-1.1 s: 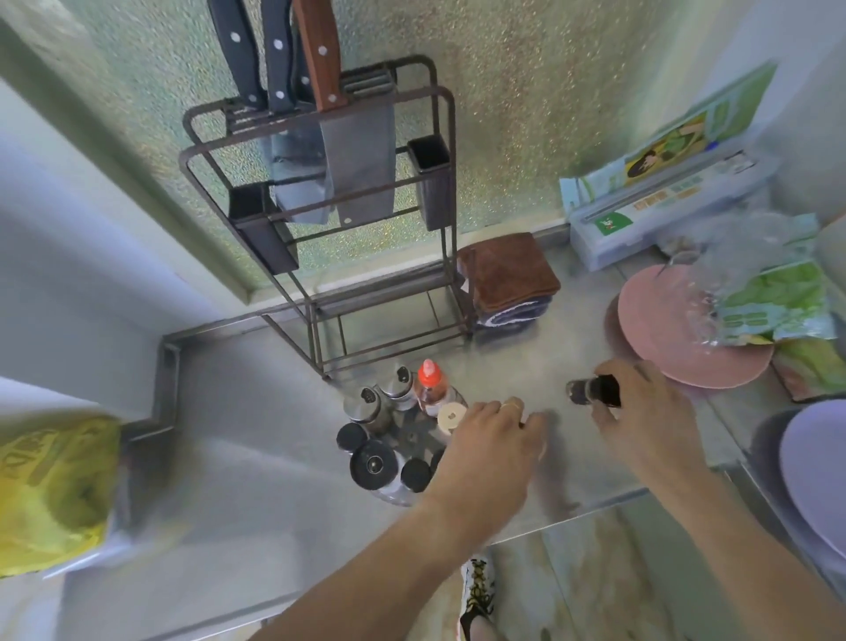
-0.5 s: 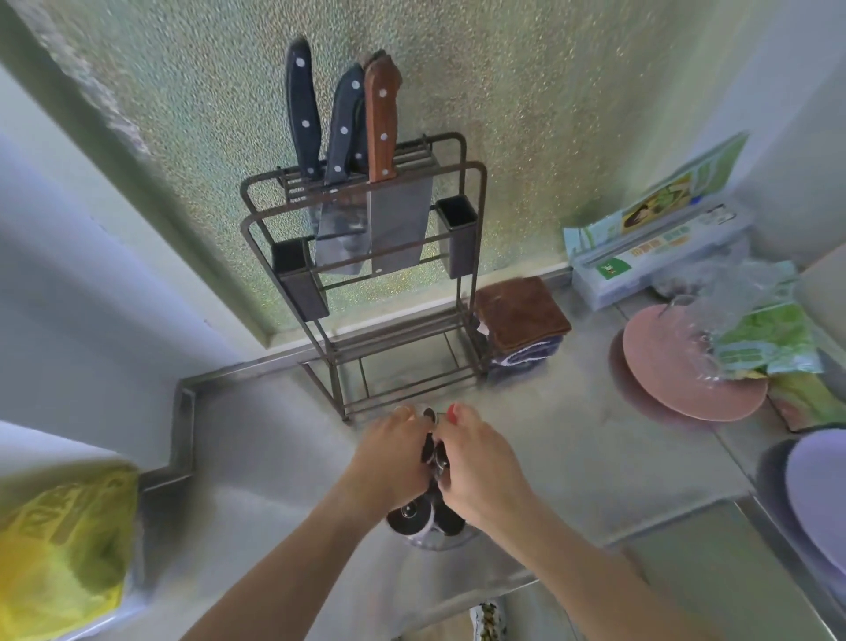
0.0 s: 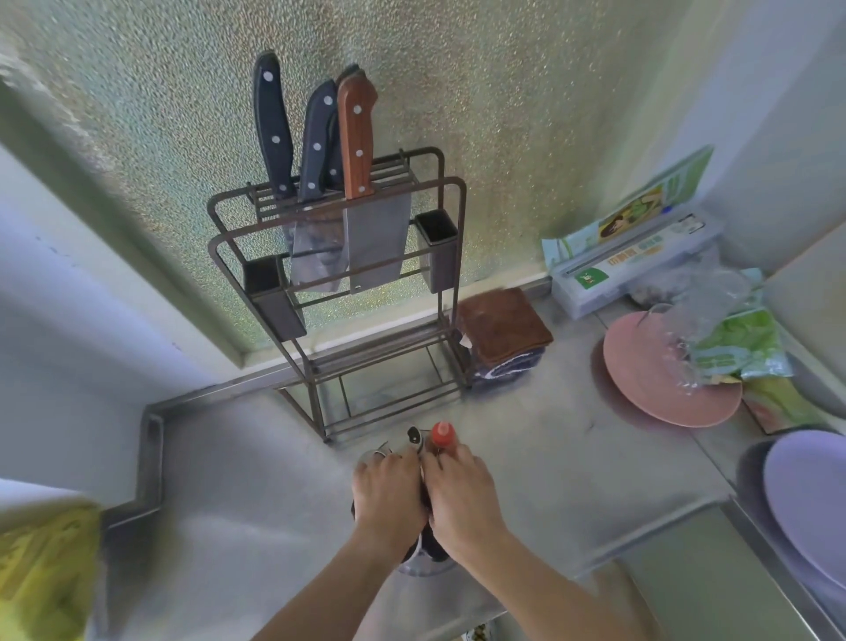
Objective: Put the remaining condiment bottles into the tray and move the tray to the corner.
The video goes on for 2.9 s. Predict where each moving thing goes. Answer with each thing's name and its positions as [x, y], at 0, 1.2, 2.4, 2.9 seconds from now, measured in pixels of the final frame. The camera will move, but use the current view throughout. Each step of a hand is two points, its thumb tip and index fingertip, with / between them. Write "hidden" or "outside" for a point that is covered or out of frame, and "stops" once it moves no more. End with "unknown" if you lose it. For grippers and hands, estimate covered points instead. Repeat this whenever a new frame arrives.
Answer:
small black-capped spice bottle: hidden [433, 494] [224, 455] [230, 439]
small black-capped spice bottle: hidden [405, 484] [194, 450] [203, 434]
round clear tray of condiments: [422, 531] [423, 513] [167, 491] [180, 470]
left hand: [414, 486]/[416, 477] [369, 528]/[364, 491] [155, 493]/[156, 483] [164, 487]/[168, 481]
right hand: [432, 516]/[430, 490] [468, 487]/[474, 477] [264, 456]/[269, 453] [265, 438]/[273, 436]

